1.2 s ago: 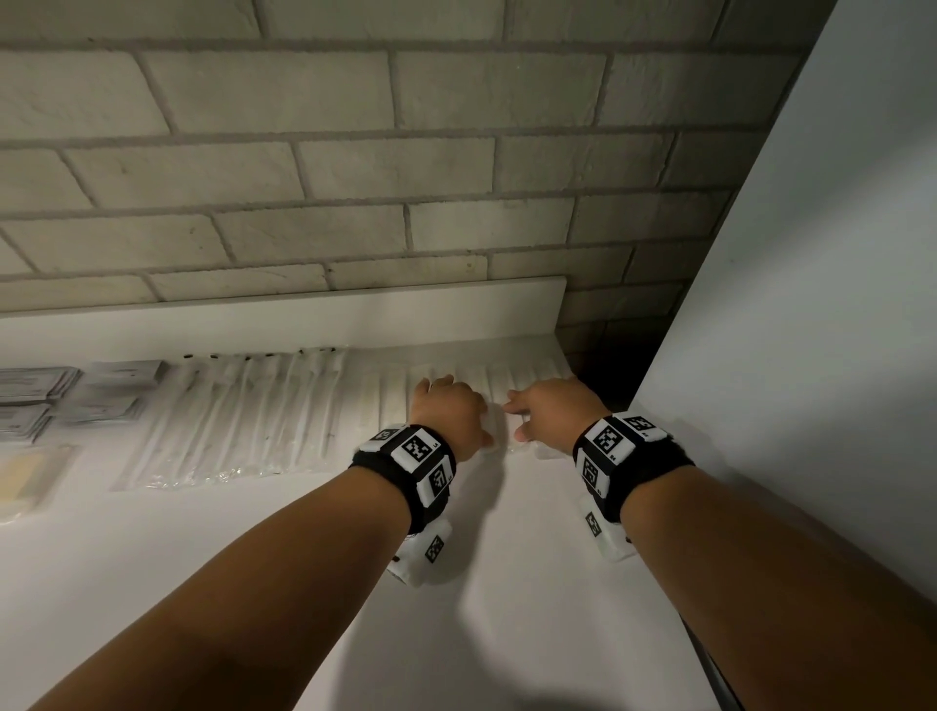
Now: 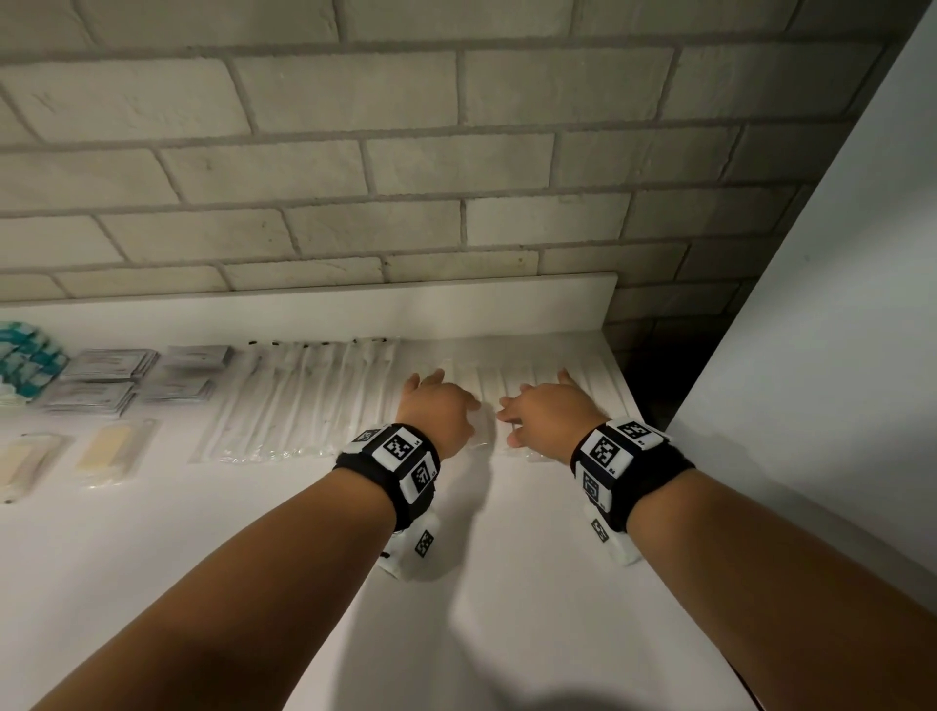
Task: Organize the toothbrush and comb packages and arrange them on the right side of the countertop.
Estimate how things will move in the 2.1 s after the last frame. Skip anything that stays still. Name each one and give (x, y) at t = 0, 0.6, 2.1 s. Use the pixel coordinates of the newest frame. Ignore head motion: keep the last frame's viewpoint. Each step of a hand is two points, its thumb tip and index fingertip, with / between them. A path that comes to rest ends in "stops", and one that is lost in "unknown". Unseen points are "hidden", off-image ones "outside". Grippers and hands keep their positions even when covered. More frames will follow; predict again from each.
left hand: (470, 419)/(478, 396) (448, 409)/(458, 381) (411, 431)/(419, 406)
right hand: (511, 431)/(497, 413) (506, 419)/(489, 403) (458, 445)/(443, 442)

